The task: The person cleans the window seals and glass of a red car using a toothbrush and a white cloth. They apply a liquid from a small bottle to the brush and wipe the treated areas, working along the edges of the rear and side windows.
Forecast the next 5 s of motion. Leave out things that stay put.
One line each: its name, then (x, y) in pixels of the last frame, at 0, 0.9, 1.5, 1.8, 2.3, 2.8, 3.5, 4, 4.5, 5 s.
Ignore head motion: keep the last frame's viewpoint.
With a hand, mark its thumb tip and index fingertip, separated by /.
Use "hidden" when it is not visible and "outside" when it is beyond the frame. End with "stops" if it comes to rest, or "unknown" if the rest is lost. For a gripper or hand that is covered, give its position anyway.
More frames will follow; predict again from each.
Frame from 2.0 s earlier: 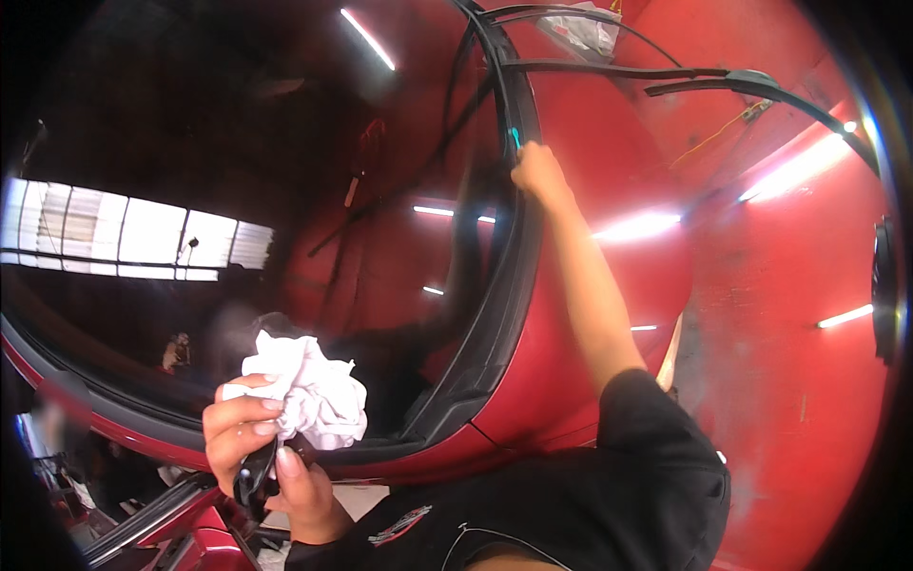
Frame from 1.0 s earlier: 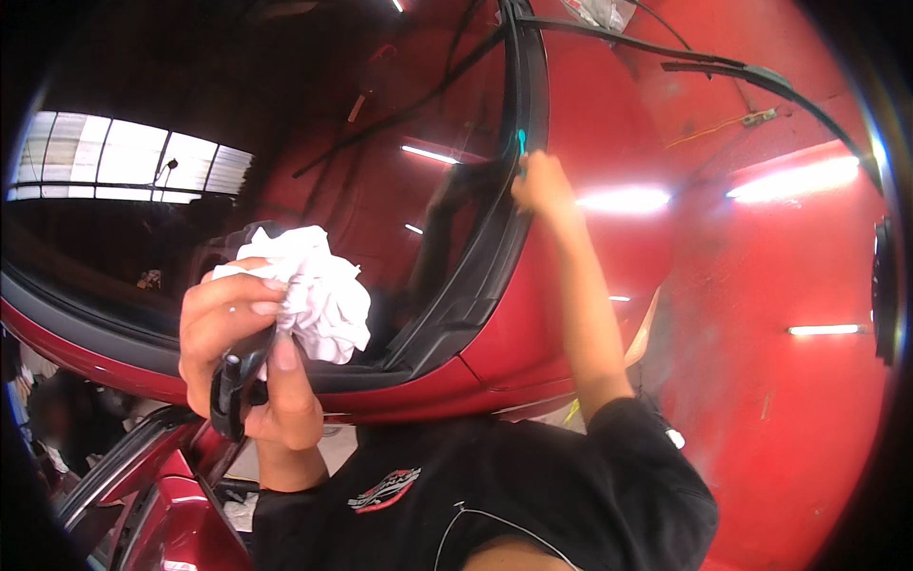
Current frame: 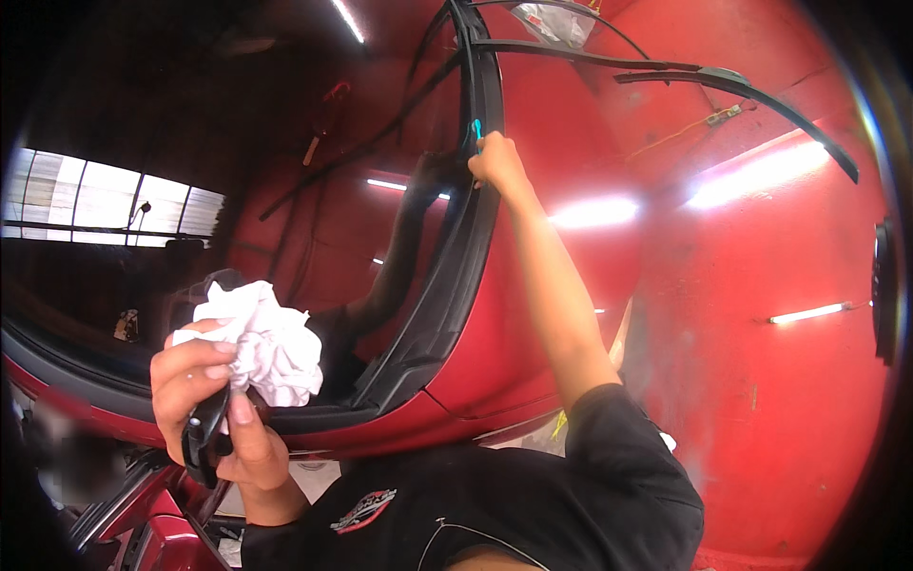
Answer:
teal toothbrush: (479, 137) (482, 91) (478, 94) (479, 78) (484, 82) (478, 87) (485, 90) (484, 88) (484, 110) (480, 88)
white cloth: (260, 341) (261, 335) (259, 340) (253, 335) (256, 332) (260, 346) (276, 344) (270, 355) stops
small amber spray bottle with black top: (214, 428) (220, 429) (229, 442) (219, 434) (220, 428) (206, 444) (227, 441) (227, 449) (231, 453) (231, 456)
left hand: (244, 405)/(210, 366) (246, 405)/(208, 374) (254, 421)/(217, 398) (250, 415)/(207, 386) (249, 407)/(208, 380) (233, 436)/(191, 397) (255, 447)/(212, 404) (249, 457)/(206, 420) (252, 458)/(207, 423) (248, 452)/(203, 417)
right hand: (483, 161)/(482, 156) (484, 109)/(488, 105) (481, 113)/(483, 104) (481, 97)/(481, 98) (485, 100)/(487, 96) (476, 106)/(481, 97) (491, 105)/(493, 98) (493, 100)/(494, 99) (491, 124)/(491, 121) (484, 104)/(484, 104)

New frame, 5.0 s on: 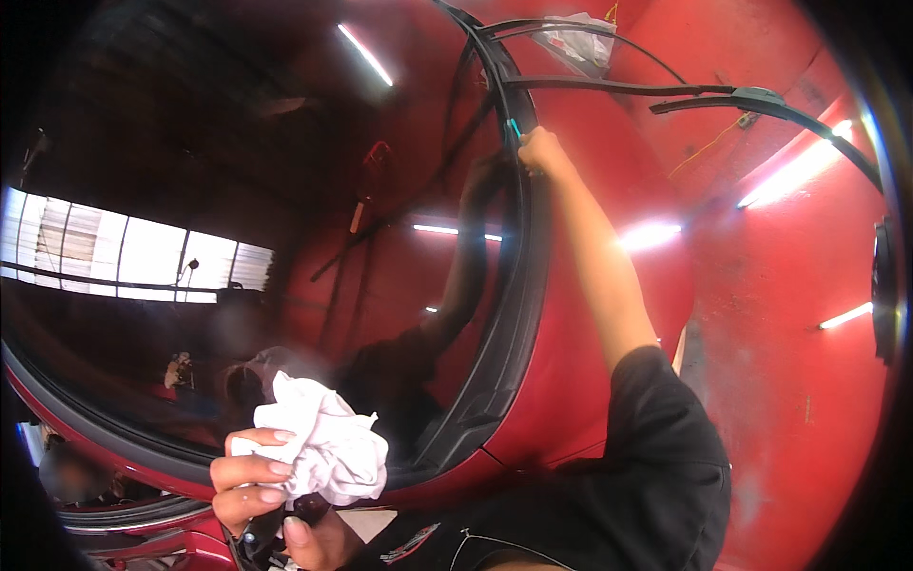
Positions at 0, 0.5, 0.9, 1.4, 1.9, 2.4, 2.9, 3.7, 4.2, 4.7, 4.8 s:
teal toothbrush: (518, 134) (528, 155) (520, 172) (541, 186) (555, 200) (541, 186) (539, 201) (489, 326) (455, 562) (476, 540) (474, 545)
white cloth: (325, 438) (327, 425) (309, 446) (350, 459) (356, 464) (329, 446) (330, 448) (371, 461) (505, 518) (494, 532) (487, 527)
small amber spray bottle with black top: (285, 520) (286, 502) (298, 510) (331, 468) (339, 511) (285, 514) (287, 517) (325, 498) (416, 552) outside outside
left hand: (302, 517)/(260, 486) (307, 501)/(268, 470) (319, 484)/(293, 467) (356, 471)/(328, 451) (360, 496)/(340, 476) (301, 515)/(261, 477) (302, 515)/(263, 480) (283, 484)/(289, 438) (451, 550)/(451, 511) (427, 555)/(455, 540) (422, 558)/(454, 544)
right hand: (524, 151)/(524, 150) (534, 178)/(535, 177) (521, 199)/(523, 193) (547, 202)/(547, 194) (554, 224)/(563, 208) (544, 214)/(544, 210) (547, 227)/(545, 222) (495, 382)/(510, 316) (478, 568)/(492, 557) (483, 552)/(529, 459) (474, 543)/(500, 464)

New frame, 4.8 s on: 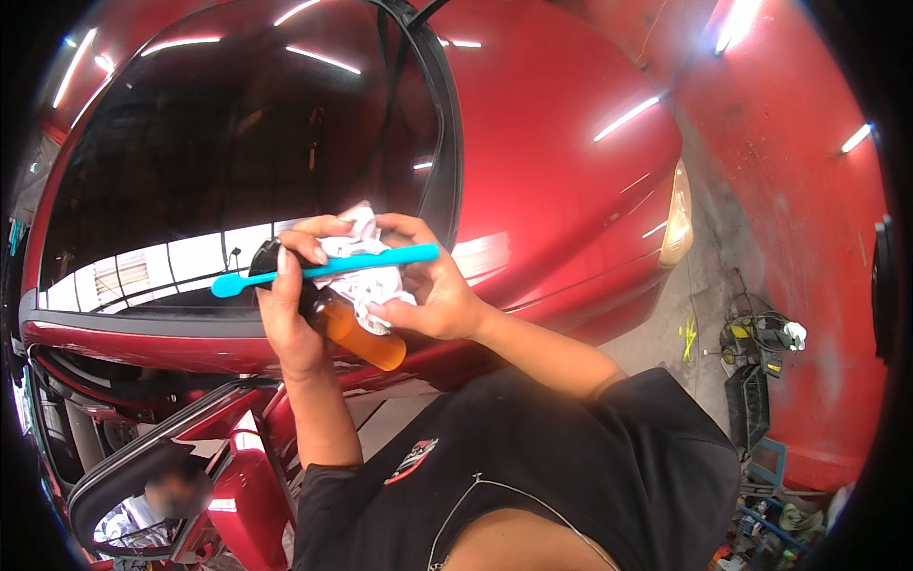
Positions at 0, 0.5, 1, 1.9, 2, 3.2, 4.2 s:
teal toothbrush: (331, 267) (197, 239) (144, 176) (150, 197) (148, 200) (149, 183) (137, 193)
white cloth: (362, 271) (418, 128) (417, 134) (419, 94) (420, 93) (421, 130) (416, 112)
small amber spray bottle with black top: (337, 317) (234, 278) (174, 216) (179, 233) (177, 235) (180, 207) (164, 221)
left hand: (276, 256)/(311, 261) (150, 244)/(181, 224) (101, 170)/(127, 151) (116, 196)/(134, 178) (115, 200)/(133, 181) (113, 178)/(135, 167) (97, 187)/(121, 175)
right hand: (380, 311)/(375, 229) (447, 134)/(450, 131) (404, 133)/(431, 102) (402, 83)/(419, 67) (401, 80)/(419, 64) (406, 120)/(425, 105) (388, 93)/(419, 85)

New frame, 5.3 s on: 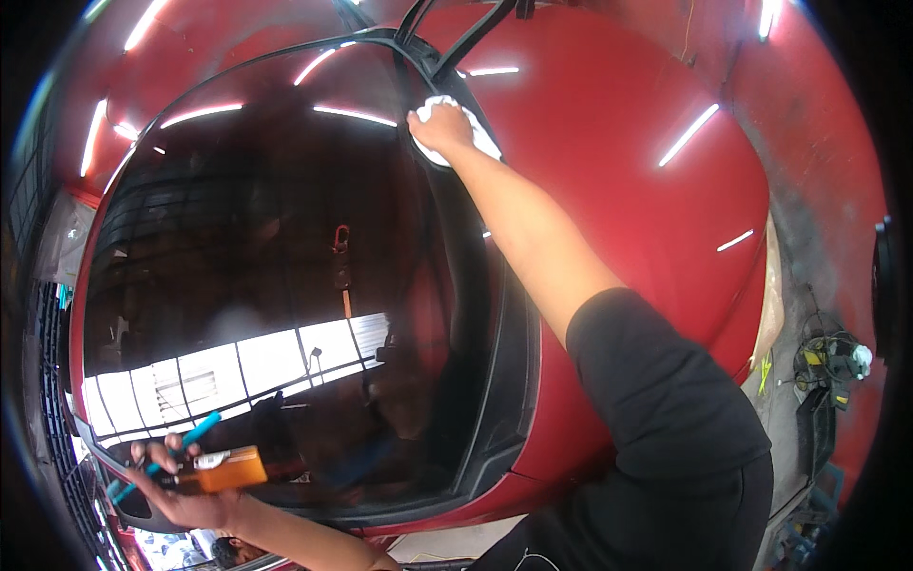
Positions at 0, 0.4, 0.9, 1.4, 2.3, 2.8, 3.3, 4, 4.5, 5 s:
teal toothbrush: (165, 455) (171, 419) (172, 406) (164, 402) outside outside outside outside stops
white cloth: (451, 131) (481, 202) (489, 312) (463, 409) (629, 540) outside outside (476, 299) (498, 320) (455, 450)
small amber spray bottle with black top: (211, 473) (219, 441) (226, 421) (211, 413) outside outside outside outside outside outside
left hand: (131, 475)/(140, 450) (133, 432)/(148, 407) (133, 411)/(152, 386) (124, 412)/(142, 383) outside outside outside outside stops
right hand: (411, 119)/(436, 114) (455, 186)/(476, 175) (468, 286)/(485, 285) (448, 419)/(460, 406) (634, 490)/(589, 524) outside outside (497, 287)/(477, 288) (518, 320)/(500, 317) (477, 453)/(464, 448)

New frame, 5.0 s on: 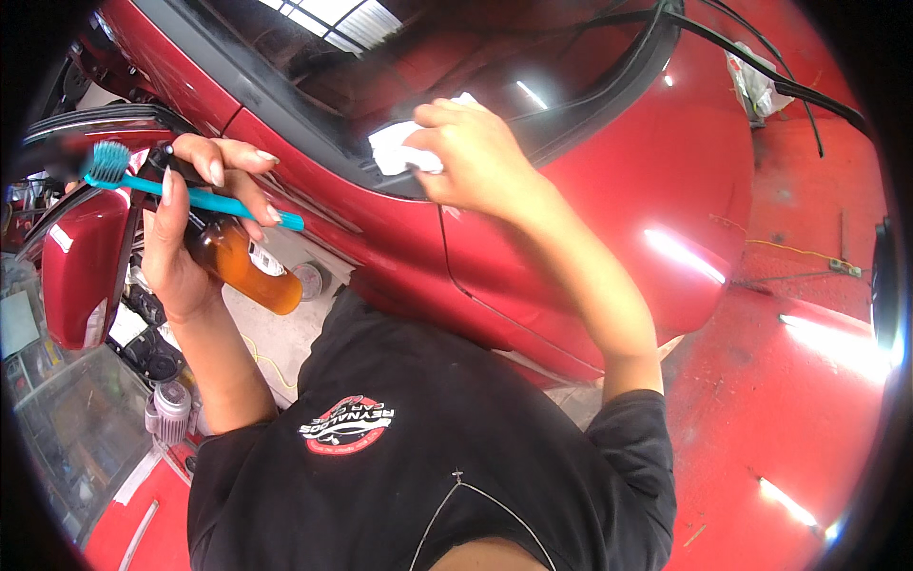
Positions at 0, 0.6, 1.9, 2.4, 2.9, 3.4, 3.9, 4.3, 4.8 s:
teal toothbrush: (197, 197) (195, 208) (197, 193) (197, 192) (312, 238) (420, 422) (348, 420) (346, 438) (248, 413)
white cloth: (409, 143) (451, 136) (634, 69) (668, 36) (630, 124) (516, 334) (471, 333) (420, 341) (267, 362)
small amber spray bottle with black top: (235, 257) (239, 268) (242, 248) (238, 240) (351, 337) (387, 471) (362, 462) (362, 478) (324, 448)
left hand: (160, 182)/(213, 177) (159, 190)/(205, 184) (143, 176)/(189, 175) (160, 199)/(195, 193) (329, 257)/(364, 247) (451, 463)/(454, 428) (380, 462)/(381, 409) (374, 472)/(386, 438) (284, 442)/(303, 412)
right hand: (425, 165)/(418, 149) (474, 152)/(459, 134) (645, 91)/(630, 83) (662, 51)/(657, 46) (681, 131)/(663, 76) (548, 336)/(508, 275) (505, 310)/(436, 296) (442, 341)/(409, 288) (307, 334)/(285, 295)

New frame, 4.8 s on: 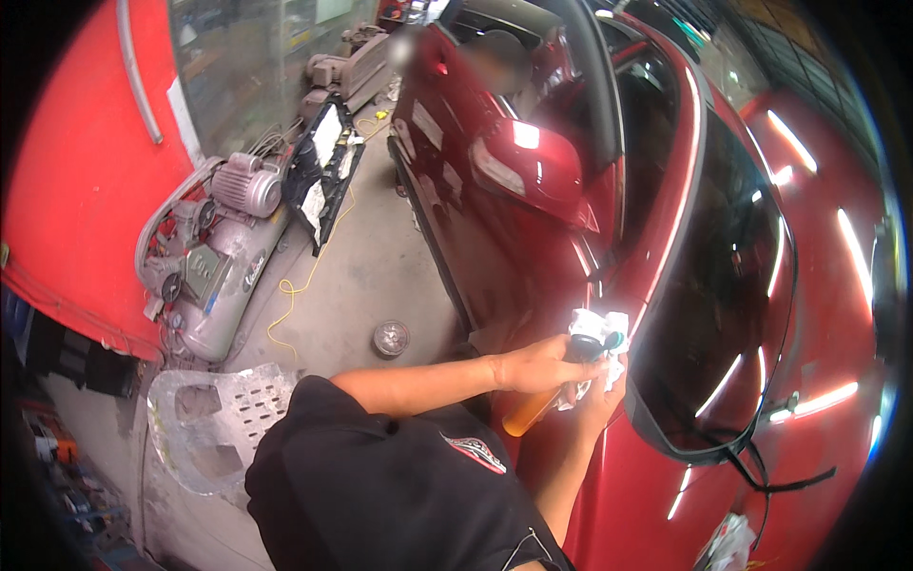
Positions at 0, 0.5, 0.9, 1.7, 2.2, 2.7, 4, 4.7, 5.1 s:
teal toothbrush: (609, 343) (561, 293) (565, 304) (616, 391) (644, 418) (562, 355) (333, 351) (372, 342) (370, 343)
white cloth: (599, 347) (555, 285) (562, 299) (612, 319) (661, 359) (530, 271) (289, 320) (295, 312) (282, 302)
small amber spray bottle with black top: (539, 397) (528, 358) (529, 372) (562, 353) (615, 384) (491, 328) (314, 389) (320, 373) (310, 361)
left hand: (605, 367)/(603, 374) (563, 306)/(563, 313) (567, 323)/(565, 329) (597, 327)/(591, 326) (644, 370)/(631, 369) (517, 298)/(508, 301) (316, 349)/(312, 359) (325, 329)/(318, 319) (320, 283)/(312, 268)
right hand: (595, 365)/(609, 347) (544, 370)/(555, 355) (542, 377)/(538, 356) (599, 410)/(578, 411) (631, 445)/(616, 430) (562, 384)/(557, 368) (365, 371)/(347, 357) (390, 366)/(383, 345) (382, 351)/(374, 347)

